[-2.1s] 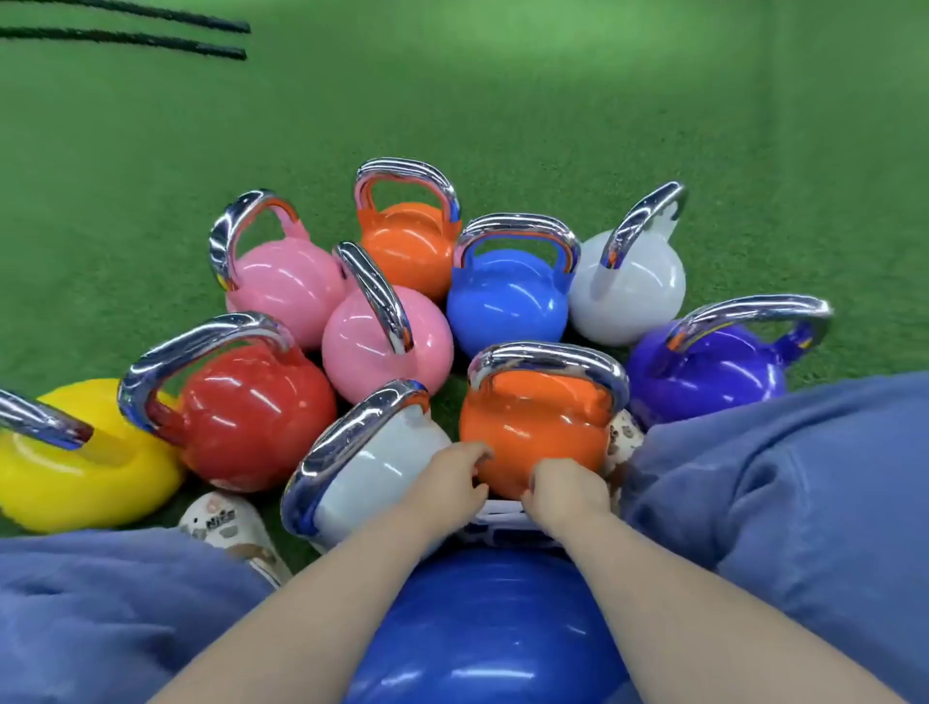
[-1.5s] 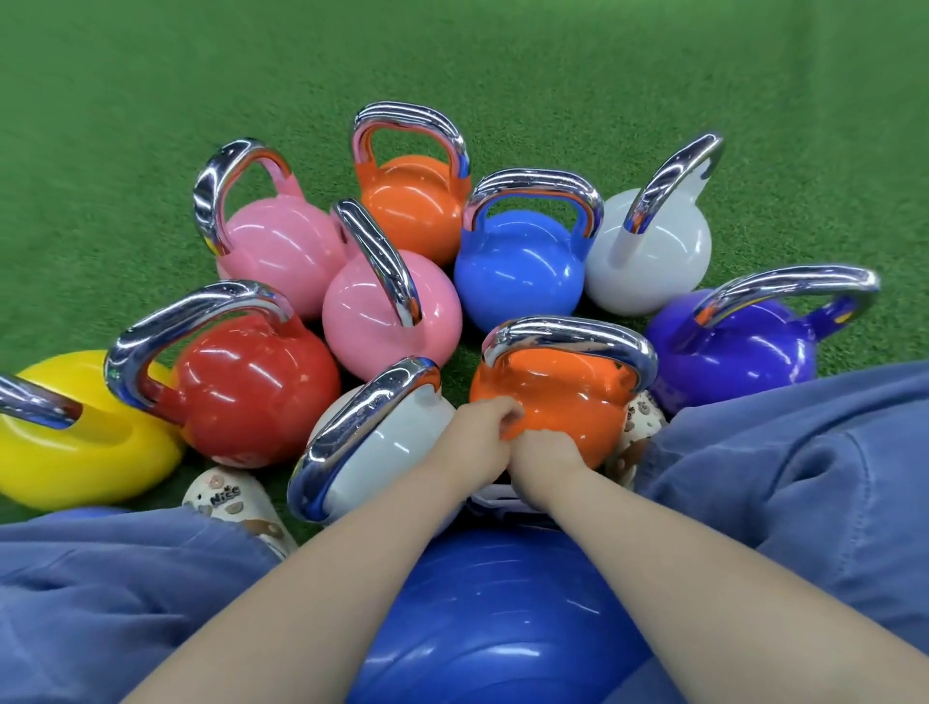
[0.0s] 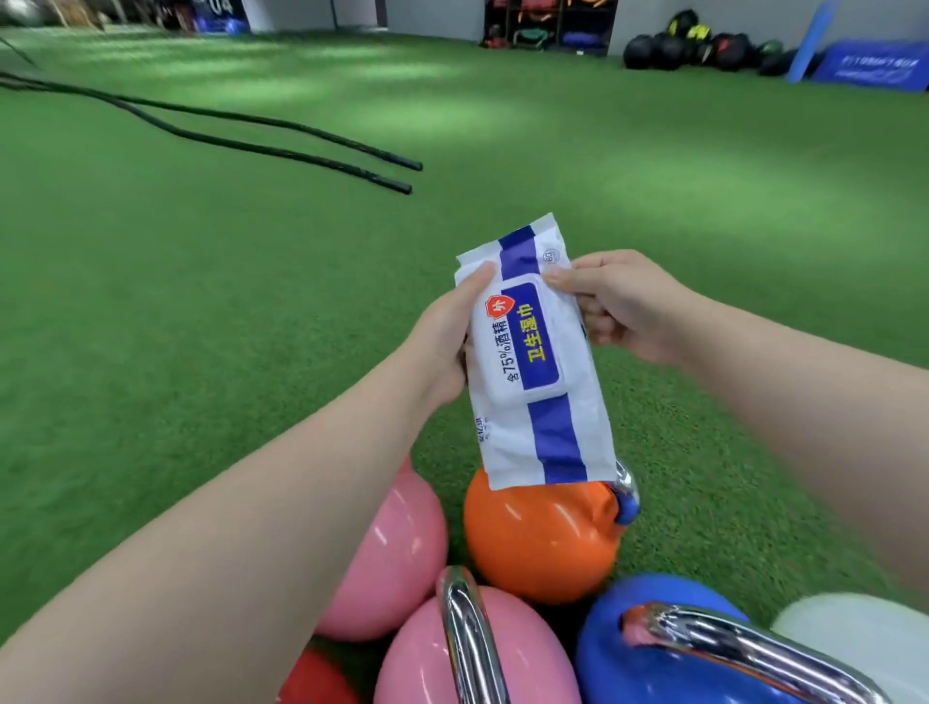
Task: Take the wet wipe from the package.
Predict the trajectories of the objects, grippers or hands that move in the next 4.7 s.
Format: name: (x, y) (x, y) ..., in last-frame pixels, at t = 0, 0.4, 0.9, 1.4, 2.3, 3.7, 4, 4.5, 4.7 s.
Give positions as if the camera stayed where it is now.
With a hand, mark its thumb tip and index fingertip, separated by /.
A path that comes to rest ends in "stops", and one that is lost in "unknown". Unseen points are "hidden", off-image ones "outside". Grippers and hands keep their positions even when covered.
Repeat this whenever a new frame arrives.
white and blue wet wipe package: (533, 356) (645, 550) hidden outside hidden outside hidden hidden hidden
left hand: (502, 271)/(520, 295) (522, 261)/(554, 301) unknown
right hand: (540, 277)/(578, 295) (591, 271)/(677, 322) unknown

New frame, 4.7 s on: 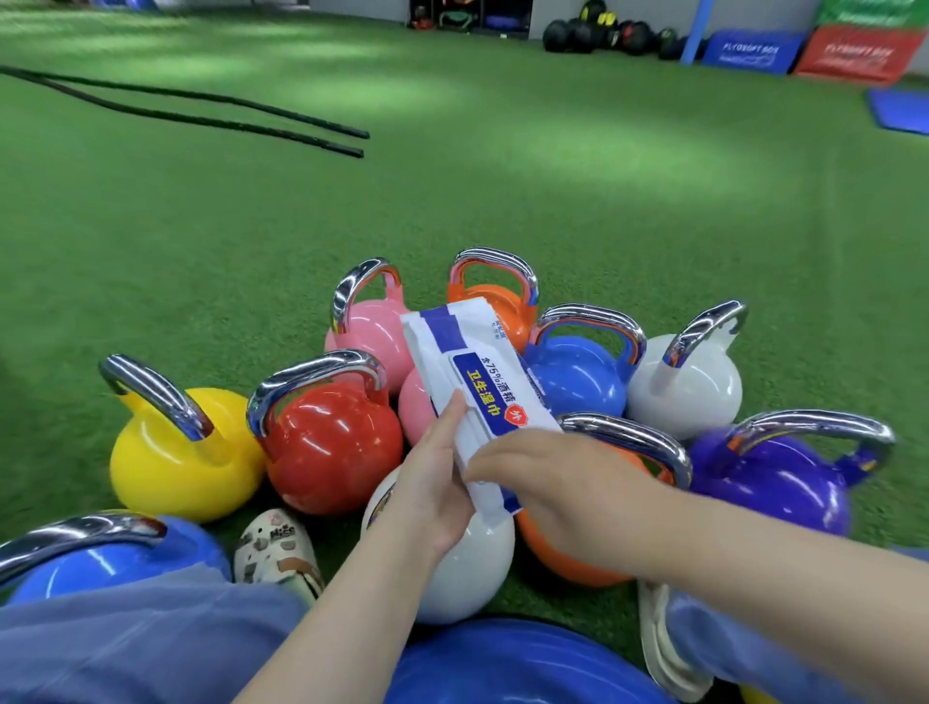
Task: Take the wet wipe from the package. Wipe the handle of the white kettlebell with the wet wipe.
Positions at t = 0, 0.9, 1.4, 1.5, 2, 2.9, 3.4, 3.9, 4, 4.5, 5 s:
white and blue wet wipe package: (479, 399) (507, 403) (508, 427) (505, 432) (475, 411) (556, 618) stops
white wet wipe: hidden hidden (530, 392) (551, 371) (523, 481) (574, 538) (486, 444) (443, 428) (433, 424) (410, 472) (440, 472)
left hand: (469, 393)/(507, 397) (501, 419)/(512, 400) (493, 415)/(509, 400) (484, 420)/(503, 406) (492, 408)/(501, 415) (498, 559)/(532, 528) (486, 462)/(485, 436) (382, 392)/(399, 403) (386, 390)/(400, 402) (368, 421)/(364, 428) (439, 486)/(431, 463)
right hand: (529, 479)/(468, 473) (526, 399)/(518, 403) (547, 377)/(550, 386) (573, 355)/(576, 360) (522, 435)/(491, 449) (549, 517)/(549, 519) (494, 443)/(483, 422) (459, 413)/(445, 429) (449, 417)/(430, 428) (441, 447)/(444, 421) (451, 449)/(433, 455)

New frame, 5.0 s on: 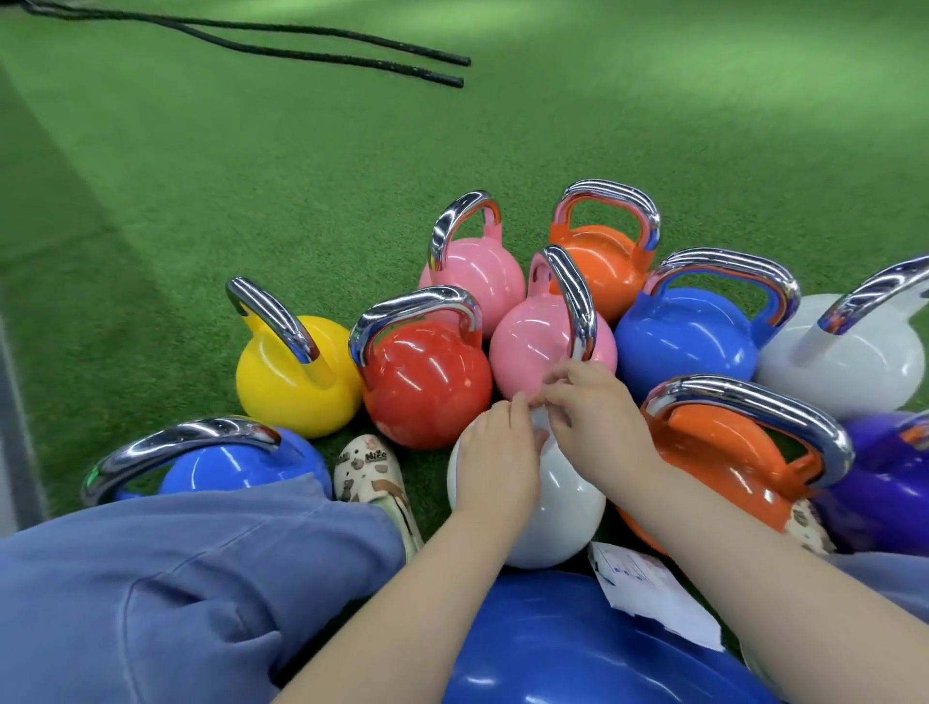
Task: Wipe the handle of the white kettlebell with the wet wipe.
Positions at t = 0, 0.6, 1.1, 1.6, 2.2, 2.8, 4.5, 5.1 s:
white wet wipe: (539, 421) (530, 419) (523, 417) (476, 510) (478, 462) (475, 497) (596, 392) (584, 398)
left hand: (537, 435)/(528, 410) (482, 483)/(482, 467) (515, 446)/(501, 406) (473, 518)/(456, 471) (487, 481)/(469, 436) (479, 509)/(487, 479) (578, 384)/(566, 375) (585, 402)/(573, 400)
right hand: (555, 398)/(532, 402) (490, 502)/(472, 477) (545, 486)/(523, 429) (475, 526)/(458, 494) (484, 516)/(464, 476) (481, 528)/(467, 478) (595, 397)/(579, 406) (605, 398)/(579, 376)

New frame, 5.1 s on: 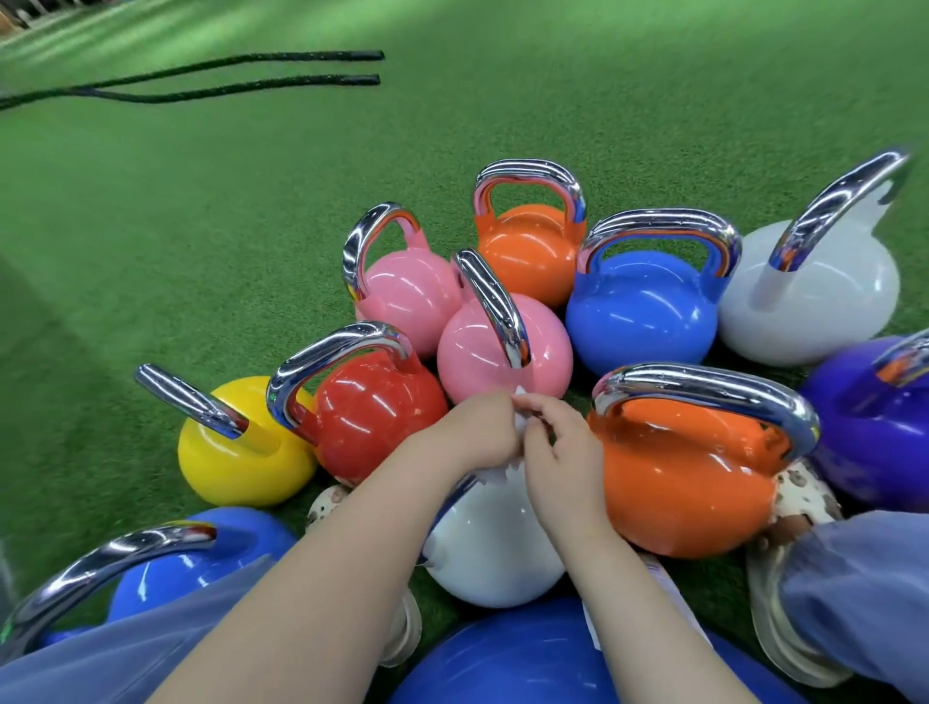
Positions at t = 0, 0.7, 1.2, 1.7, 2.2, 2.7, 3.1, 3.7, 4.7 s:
white wet wipe: (518, 418) (476, 437) (442, 452) (511, 420) (520, 394) (540, 436) (525, 412) (529, 420) (488, 420)

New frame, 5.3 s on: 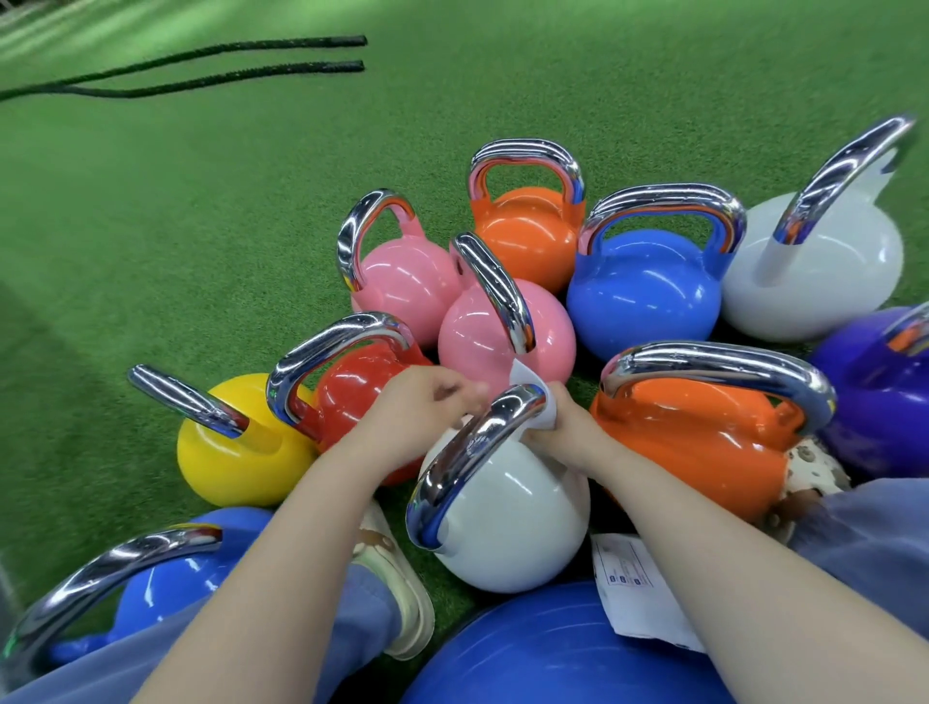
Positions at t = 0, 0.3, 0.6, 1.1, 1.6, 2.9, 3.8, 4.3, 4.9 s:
white wet wipe: (533, 395) (535, 397) (549, 418) (541, 399) (557, 423) (464, 470) (523, 419) (477, 454) (420, 532)
left hand: (490, 388)/(491, 404) (543, 333)/(537, 372) (532, 335)/(541, 415) (513, 330)/(536, 420) (515, 354)/(545, 432) (467, 418)/(486, 418) (522, 386)/(516, 402) (482, 442)/(477, 468) (440, 549)/(433, 540)
right hand: (508, 440)/(519, 402) (526, 445)/(521, 418) (532, 438)/(517, 415) (546, 432)/(511, 410) (550, 439)/(522, 415) (498, 491)/(482, 414) (549, 420)/(509, 386) (537, 413)/(487, 399) (464, 569)/(415, 520)

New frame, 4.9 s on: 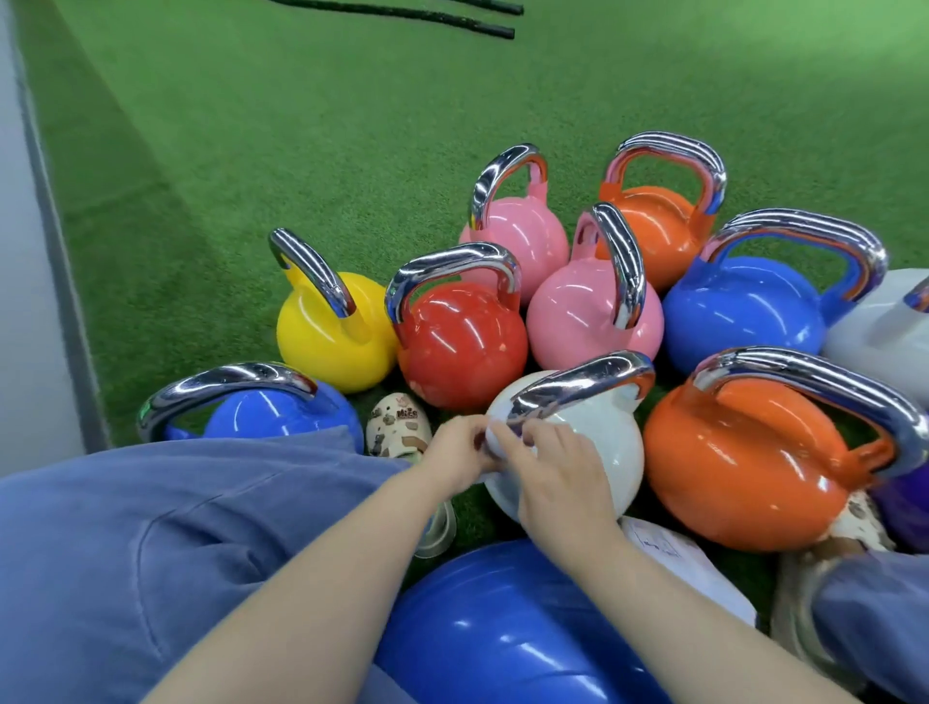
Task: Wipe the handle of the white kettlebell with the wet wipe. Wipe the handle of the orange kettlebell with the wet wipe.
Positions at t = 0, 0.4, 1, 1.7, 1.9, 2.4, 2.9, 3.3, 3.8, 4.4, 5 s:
white wet wipe: (493, 441) (504, 467) (504, 446) (639, 374) (677, 380) (713, 308) (769, 299) (832, 349) (806, 354) (845, 389) (848, 394)
left hand: (500, 466)/(502, 453) (522, 465)/(525, 432) (515, 452)/(519, 430) (615, 363)/(607, 351) (643, 357)/(643, 353) (715, 307)/(721, 337) (759, 270)/(788, 278) (821, 358)/(819, 332) (814, 328)/(790, 342) (817, 354)/(819, 331) (861, 413)/(835, 361)
right hand: (526, 483)/(499, 427) (522, 494)/(509, 457) (511, 461)/(492, 434) (622, 419)/(620, 395) (658, 417)/(648, 388) (700, 343)/(685, 346) (774, 284)/(803, 285) (832, 322)/(845, 322) (823, 354)/(809, 324) (851, 356)/(842, 354) (842, 373)/(806, 375)

